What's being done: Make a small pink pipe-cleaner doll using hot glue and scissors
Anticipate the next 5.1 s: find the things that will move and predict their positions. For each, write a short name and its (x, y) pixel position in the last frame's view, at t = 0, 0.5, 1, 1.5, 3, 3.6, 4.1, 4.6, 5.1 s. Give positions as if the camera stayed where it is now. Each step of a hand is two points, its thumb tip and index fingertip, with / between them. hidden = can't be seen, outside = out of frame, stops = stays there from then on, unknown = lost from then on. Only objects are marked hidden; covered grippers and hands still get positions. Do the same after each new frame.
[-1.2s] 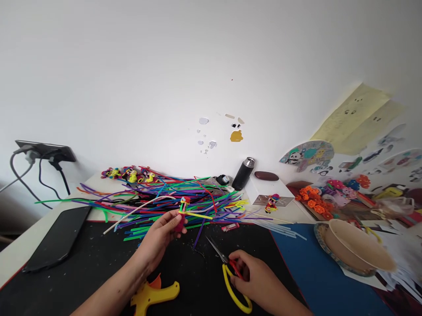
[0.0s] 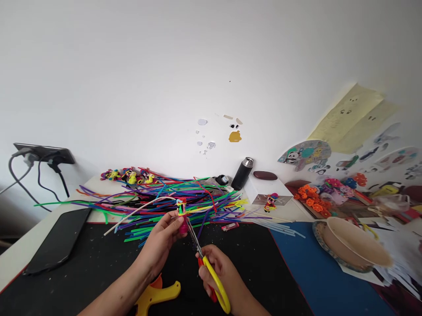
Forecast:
pink pipe-cleaner doll: (182, 217) (181, 216) (185, 219) (188, 223) (190, 228) (191, 229) (187, 217) (186, 217) (177, 209)
red and yellow handled scissors: (203, 260) (202, 253) (200, 252) (201, 250) (196, 256) (196, 258) (201, 246) (196, 253) (194, 259)
left hand: (186, 217)/(181, 216) (183, 215)/(179, 216) (188, 219)/(183, 219) (192, 224)/(186, 224) (195, 228)/(190, 227) (195, 228)/(190, 228) (187, 218)/(184, 218) (187, 218)/(186, 218) (174, 211)/(177, 210)
right hand: (199, 266)/(196, 259) (197, 255)/(194, 251) (194, 252)/(190, 249) (194, 249)/(191, 248) (183, 247)/(184, 257) (184, 246)/(183, 259) (193, 240)/(188, 248) (190, 246)/(180, 252) (188, 255)/(178, 260)

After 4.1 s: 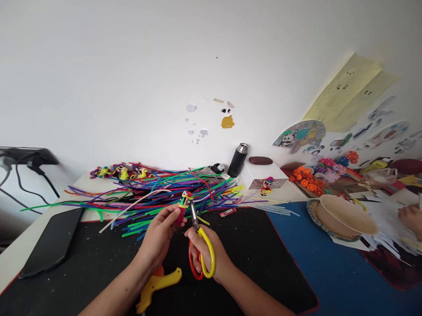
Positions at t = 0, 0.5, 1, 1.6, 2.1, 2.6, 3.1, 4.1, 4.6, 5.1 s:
pink pipe-cleaner doll: (183, 208) (182, 207) (172, 201) (182, 206) (187, 211) (189, 214) (196, 219) (202, 224) (203, 224) (205, 227)
red and yellow handled scissors: (198, 234) (194, 241) (192, 247) (228, 239) (223, 247) stops
left hand: (182, 208)/(181, 209) (182, 208)/(182, 208) (170, 203)/(172, 201) (177, 208)/(182, 206) (184, 215)/(188, 212) (188, 218)/(189, 214) (197, 223)/(196, 218) (204, 230)/(201, 223) (206, 234)/(201, 226) (206, 236)/(202, 234)
right hand: (190, 229)/(187, 236) (187, 235)/(179, 241) (187, 243)/(178, 248) (231, 248)/(223, 234) (228, 245)/(228, 242) (225, 258)/(221, 243) (216, 224)/(214, 222) (210, 215)/(208, 216) (211, 215)/(211, 219) (210, 217)/(214, 224)

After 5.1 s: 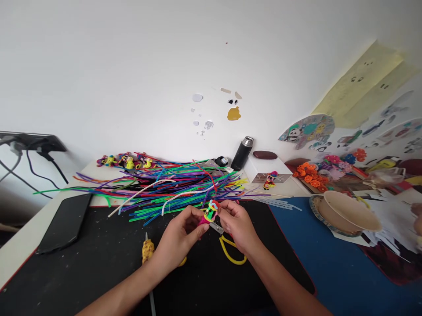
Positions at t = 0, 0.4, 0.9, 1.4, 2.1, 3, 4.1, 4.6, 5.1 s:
left hand: (210, 223)/(206, 221) (208, 223)/(205, 221) (205, 219)/(202, 218) (204, 220)/(201, 219) (206, 218)/(202, 213) (208, 224)/(201, 211) (209, 236)/(207, 211) (207, 240)/(208, 210) (209, 243)/(207, 215)
right hand: (214, 206)/(218, 213) (212, 206)/(215, 211) (212, 207)/(211, 210) (212, 212)/(209, 210) (214, 209)/(208, 203) (206, 216)/(204, 225) (204, 226)/(203, 230) (203, 227)/(204, 231) (202, 229)/(203, 234)

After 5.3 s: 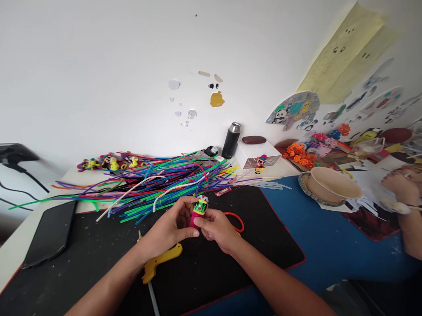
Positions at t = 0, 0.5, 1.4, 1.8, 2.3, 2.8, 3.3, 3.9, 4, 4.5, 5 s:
pink pipe-cleaner doll: (198, 211) (199, 212) (196, 201) (199, 204) (201, 207) (201, 209) (201, 210) (200, 208) (200, 207) (200, 208) (198, 205)
left hand: (200, 229)/(198, 204) (200, 229)/(199, 204) (196, 212)/(192, 192) (197, 214)/(195, 195) (200, 216)/(198, 198) (200, 219)/(198, 200) (202, 221)/(199, 200) (199, 220)/(197, 199) (199, 220)/(197, 198) (198, 222)/(200, 199) (198, 216)/(195, 195)
right hand: (193, 218)/(195, 221) (192, 219)/(193, 220) (211, 200)/(205, 206) (210, 198)/(211, 203) (210, 203)/(210, 200) (211, 204)/(209, 201) (211, 205)/(208, 202) (211, 202)/(209, 200) (211, 202)/(210, 200) stops

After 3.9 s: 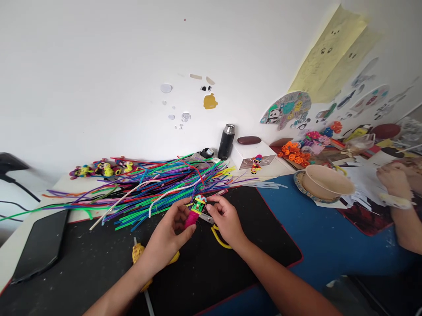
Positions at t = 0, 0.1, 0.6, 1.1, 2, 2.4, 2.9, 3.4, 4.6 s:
pink pipe-cleaner doll: (196, 211) (196, 210) (196, 211) (194, 208) (194, 206) (198, 207) (198, 209) (197, 210) (193, 222)
left hand: (196, 224)/(193, 202) (195, 223)/(193, 201) (195, 225)/(195, 202) (194, 219)/(190, 198) (191, 213)/(191, 201) (195, 216)/(194, 204) stops
right hand: (207, 205)/(206, 202) (208, 204)/(206, 203) (208, 201)/(207, 203) (207, 202)/(205, 206) (207, 202)/(203, 207) (209, 199)/(209, 205) (206, 200)/(205, 205) (206, 200)/(205, 207) (194, 211)/(197, 219)

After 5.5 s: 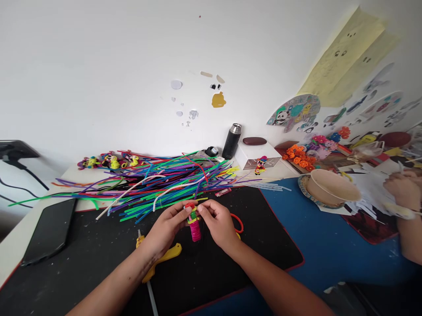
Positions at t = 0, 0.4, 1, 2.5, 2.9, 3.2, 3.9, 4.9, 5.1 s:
pink pipe-cleaner doll: (193, 221) (193, 219) (194, 219) (196, 221) (196, 220) (196, 220) (196, 222) (159, 203) (158, 204)
left hand: (194, 206)/(198, 204) (194, 206)/(197, 201) (197, 209)/(199, 203) (196, 210)/(198, 202) (193, 208)/(196, 201) (195, 209)/(198, 203) (196, 208)/(198, 203) (148, 182)/(165, 177) (145, 182)/(163, 177)
right hand: (199, 206)/(197, 212) (200, 206)/(198, 210) (196, 207)/(198, 214) (197, 206)/(201, 213) (201, 204)/(203, 208) (199, 208)/(199, 210) (199, 207)/(198, 210) (159, 269)/(160, 250) (158, 269)/(157, 256)

